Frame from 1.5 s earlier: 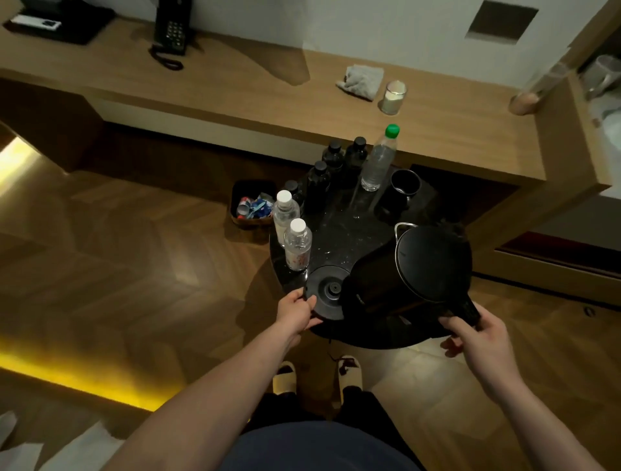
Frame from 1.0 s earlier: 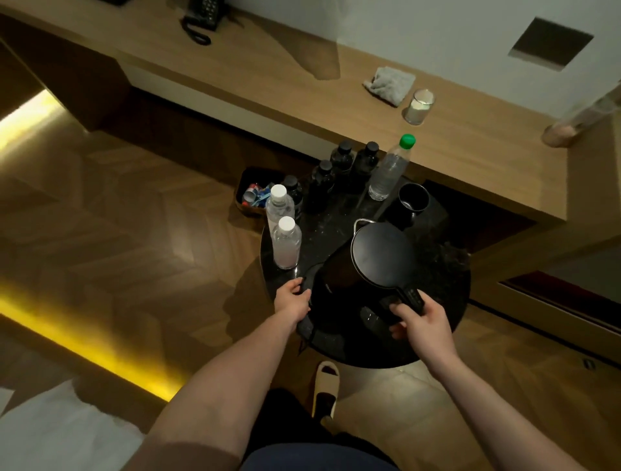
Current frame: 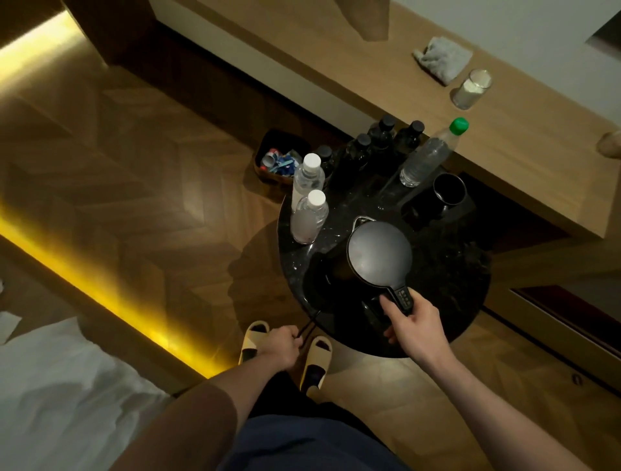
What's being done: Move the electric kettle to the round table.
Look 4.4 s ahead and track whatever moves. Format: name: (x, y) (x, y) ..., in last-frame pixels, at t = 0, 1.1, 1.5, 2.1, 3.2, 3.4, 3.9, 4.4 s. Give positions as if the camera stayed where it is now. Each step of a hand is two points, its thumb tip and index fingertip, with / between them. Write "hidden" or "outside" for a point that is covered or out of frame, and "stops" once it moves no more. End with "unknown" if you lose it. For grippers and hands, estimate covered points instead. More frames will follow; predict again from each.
round kettle base with black power cord: (316, 295) (339, 332) (375, 333) (386, 330) (354, 367) (356, 365) (353, 372) (353, 372)
left hand: (296, 339)/(300, 345) (337, 332)/(335, 304) (362, 331)/(361, 304) (371, 323)/(364, 309) (319, 344)/(328, 322) (315, 342)/(324, 317) (308, 302)/(316, 275) (163, 222)/(169, 178)
right hand: (383, 296)/(383, 299) (398, 295)/(404, 298) (387, 296)/(393, 295) (383, 373)/(381, 369) (411, 304)/(402, 301) (421, 304)/(413, 298) (427, 296)/(419, 273) (288, 203)/(287, 153)

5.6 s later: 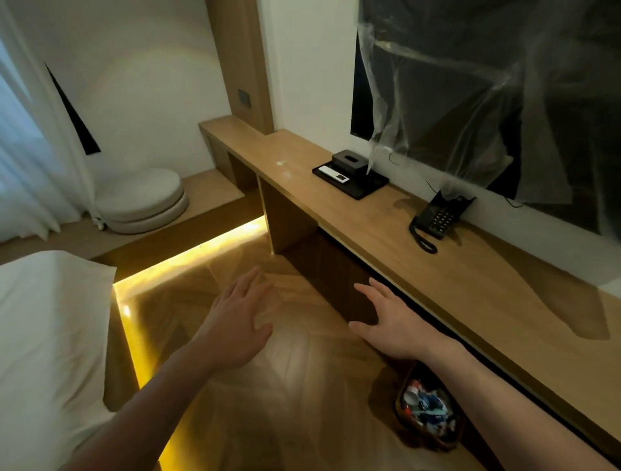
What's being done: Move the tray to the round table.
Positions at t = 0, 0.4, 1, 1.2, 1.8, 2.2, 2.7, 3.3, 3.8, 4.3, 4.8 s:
black tray with tissue box, remote and ashtray: (350, 178) (350, 178) (350, 178) (350, 178) (350, 178) (350, 178) (346, 180) (331, 186) (332, 195) (331, 195) (321, 187)
left hand: (274, 322)/(272, 273) (254, 257)/(251, 222) (262, 188)/(267, 165) (270, 179)/(274, 159) (272, 165)/(273, 155) (293, 164)/(299, 158) (307, 167)/(314, 167) (297, 170)/(298, 171) (302, 168)/(305, 169) (298, 170)/(300, 169) (288, 163)/(290, 164)
right hand: (348, 323)/(354, 280) (320, 257)/(329, 229) (303, 202)/(317, 187) (302, 192)/(316, 179) (311, 177)/(319, 167) (336, 185)/(350, 182) (342, 193)/(355, 193) (335, 202)/(336, 200) (348, 207)/(351, 210) (347, 211)/(348, 210) (335, 197)/(341, 197)

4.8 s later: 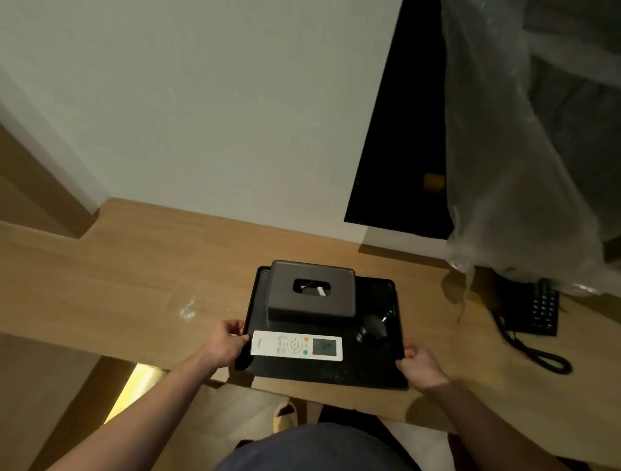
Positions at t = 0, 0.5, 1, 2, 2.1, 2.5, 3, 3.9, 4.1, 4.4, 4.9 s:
black tray with tissue box, remote and ashtray: (322, 326) (337, 367) outside outside outside outside outside outside outside outside outside
left hand: (245, 337)/(250, 334) (253, 407)/(257, 397) outside outside outside unknown
right hand: (401, 365)/(399, 348) (440, 410)/(432, 389) outside outside outside unknown

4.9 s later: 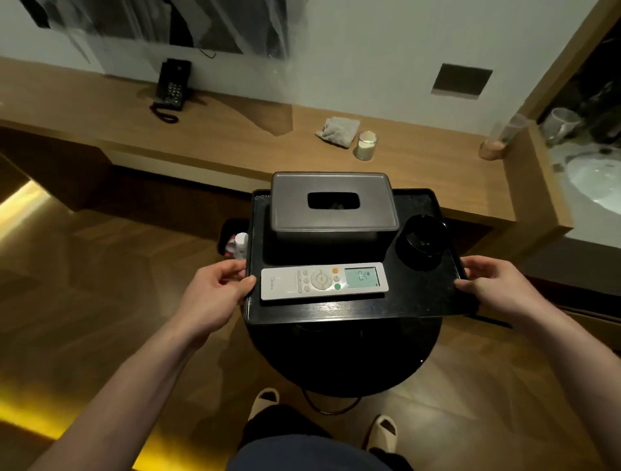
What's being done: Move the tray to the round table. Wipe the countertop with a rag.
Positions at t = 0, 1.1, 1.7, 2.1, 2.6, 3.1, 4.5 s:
black tray with tissue box, remote and ashtray: (354, 256) (475, 336) (471, 318) (444, 314) (417, 299) (408, 293) (424, 321)
left hand: (252, 279)/(260, 266) (430, 403)/(419, 388) (436, 383)/(430, 376) (404, 365)/(388, 360) (380, 351)/(368, 343) (384, 349)/(350, 334) (281, 366)/(264, 341)
right hand: (454, 279)/(450, 260) (546, 315)/(531, 311) (518, 295)/(510, 292) (494, 299)/(489, 295) (465, 293)/(462, 290) (455, 286)/(448, 272) (351, 278)/(337, 250)

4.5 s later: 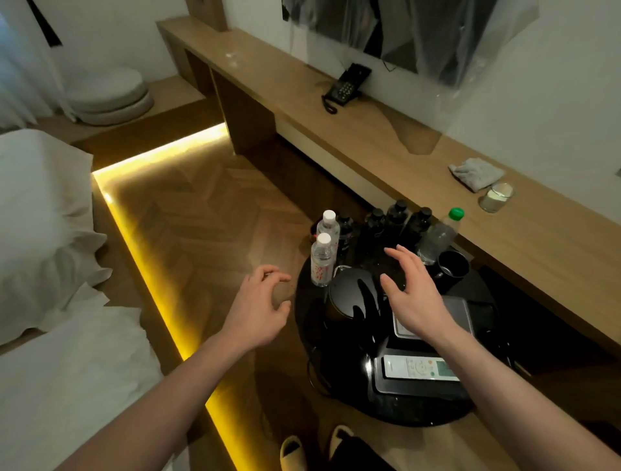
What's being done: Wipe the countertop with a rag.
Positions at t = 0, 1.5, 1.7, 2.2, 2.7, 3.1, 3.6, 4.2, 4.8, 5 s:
gray rag: (476, 174) (476, 174) (476, 174) (476, 174) (476, 174) (476, 174) (476, 174) (477, 174) (365, 125) (345, 97)
left hand: (290, 300)/(290, 277) (164, 152)/(167, 125) (170, 137)/(174, 111) (198, 94)/(201, 72) (218, 85)/(226, 72) (252, 91)/(264, 78) (318, 100)/(327, 89) (353, 113)/(356, 107) (332, 104)/(335, 98) (310, 84)/(312, 77)
right hand: (383, 273)/(386, 246) (204, 148)/(219, 128) (207, 137)/(221, 119) (237, 101)/(248, 89) (248, 99)/(266, 91) (285, 107)/(305, 104) (374, 135)/(395, 135) (437, 168)/(455, 171) (372, 106)/(374, 104) (349, 75)/(348, 69)

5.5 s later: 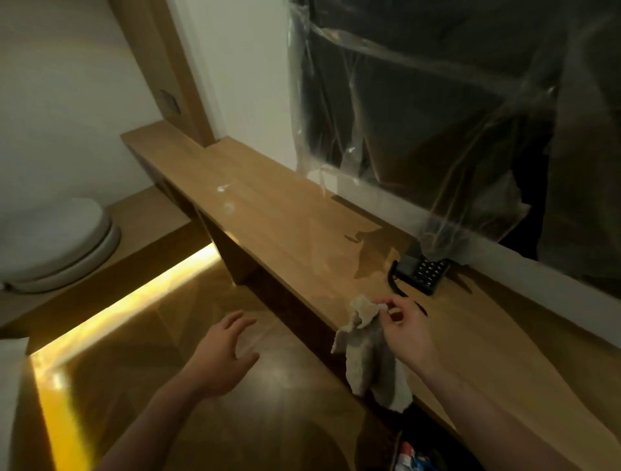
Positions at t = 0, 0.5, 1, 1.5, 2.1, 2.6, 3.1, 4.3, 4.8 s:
gray rag: (370, 353) (319, 285) (312, 274) (283, 254) (275, 249) (261, 239) (218, 204) (205, 205) (181, 159)
left hand: (260, 349)/(255, 313) (224, 283)/(222, 256) (201, 244)/(200, 228) (147, 225)/(150, 209) (155, 194)/(162, 182) (162, 184)/(172, 177) (167, 176)/(184, 169) (165, 170)/(179, 169) (144, 147)/(156, 146)
right hand: (380, 308)/(373, 300) (319, 282)/(320, 266) (289, 278)/(301, 259) (254, 251)/(271, 243) (246, 233)/(263, 232) (238, 224)/(252, 227) (204, 188)/(211, 195) (195, 185)/(205, 196) (169, 145)/(172, 149)

